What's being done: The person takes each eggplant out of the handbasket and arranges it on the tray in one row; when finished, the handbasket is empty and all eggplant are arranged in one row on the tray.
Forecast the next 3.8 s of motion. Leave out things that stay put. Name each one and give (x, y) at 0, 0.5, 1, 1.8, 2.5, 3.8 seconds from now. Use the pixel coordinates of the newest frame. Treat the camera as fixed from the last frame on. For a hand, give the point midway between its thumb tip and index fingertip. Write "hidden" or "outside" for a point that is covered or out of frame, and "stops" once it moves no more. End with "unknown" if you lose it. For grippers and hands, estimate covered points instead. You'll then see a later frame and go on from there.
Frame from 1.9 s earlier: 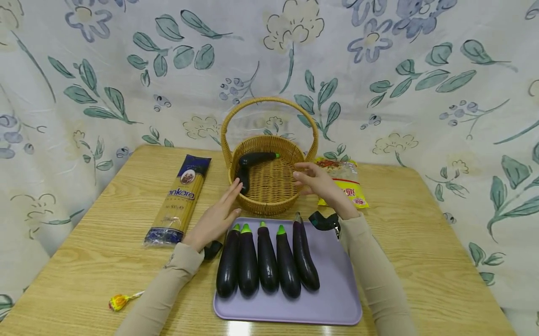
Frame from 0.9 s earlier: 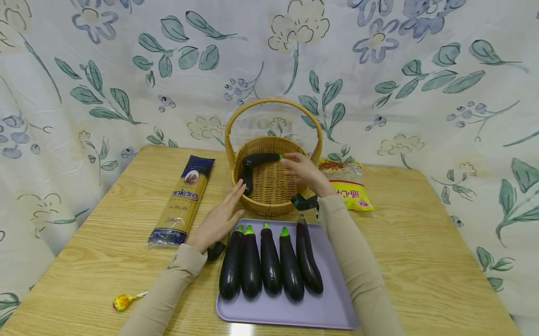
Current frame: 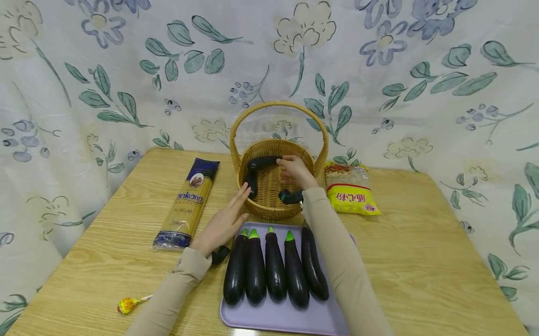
right hand: (275, 158) (270, 157) (270, 154) (265, 152) (262, 150) (276, 144)

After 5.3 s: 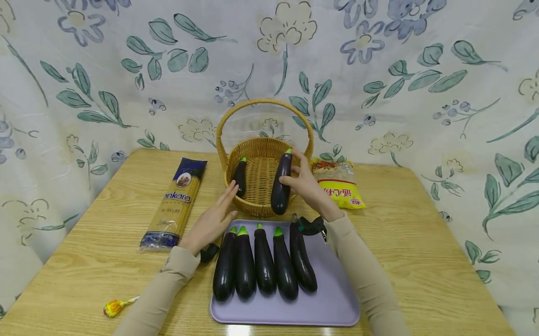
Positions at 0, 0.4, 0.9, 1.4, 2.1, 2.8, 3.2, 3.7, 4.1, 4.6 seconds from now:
dark purple eggplant with green stem: (282, 182) (286, 193) (298, 203) (308, 213) (316, 231) (319, 241) (319, 242) (320, 251) (317, 253) (316, 255)
right hand: (281, 163) (286, 175) (298, 185) (308, 193) (315, 209) (316, 221) (315, 223) (312, 229) (310, 232) (317, 223)

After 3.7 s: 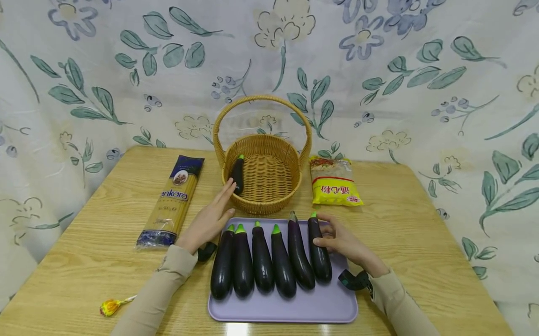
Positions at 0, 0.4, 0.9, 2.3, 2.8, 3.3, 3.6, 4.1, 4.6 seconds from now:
right hand: (310, 227) (309, 230) (315, 221) (278, 170) (268, 165) (263, 161) (260, 161) (247, 160) (241, 163)

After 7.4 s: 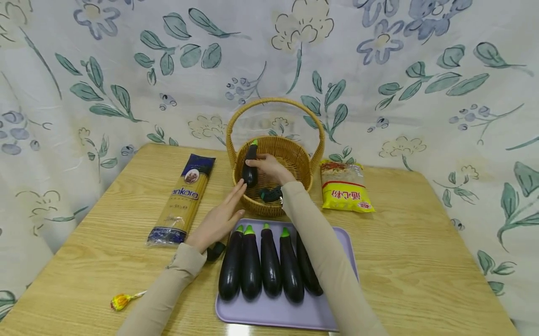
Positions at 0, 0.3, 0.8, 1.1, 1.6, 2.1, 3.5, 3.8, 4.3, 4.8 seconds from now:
dark purple eggplant with green stem: (250, 164) (258, 160) (270, 163) (275, 166) (283, 174) (290, 182) (331, 212) (337, 220) (344, 229) (347, 245)
right hand: (246, 158) (254, 154) (265, 156) (271, 158) (280, 165) (287, 174) (327, 204) (333, 213) (339, 222) (341, 236)

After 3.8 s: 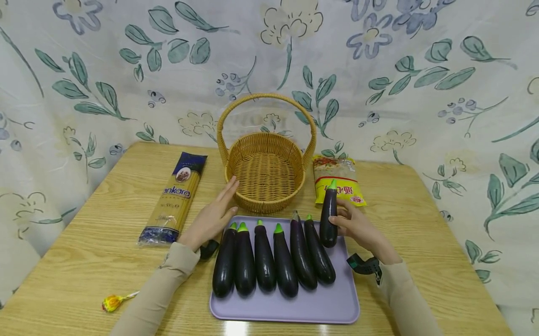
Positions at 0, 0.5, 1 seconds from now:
dark purple eggplant with green stem: (329, 216) (336, 224) (339, 240)
right hand: (326, 208) (332, 217) (333, 231)

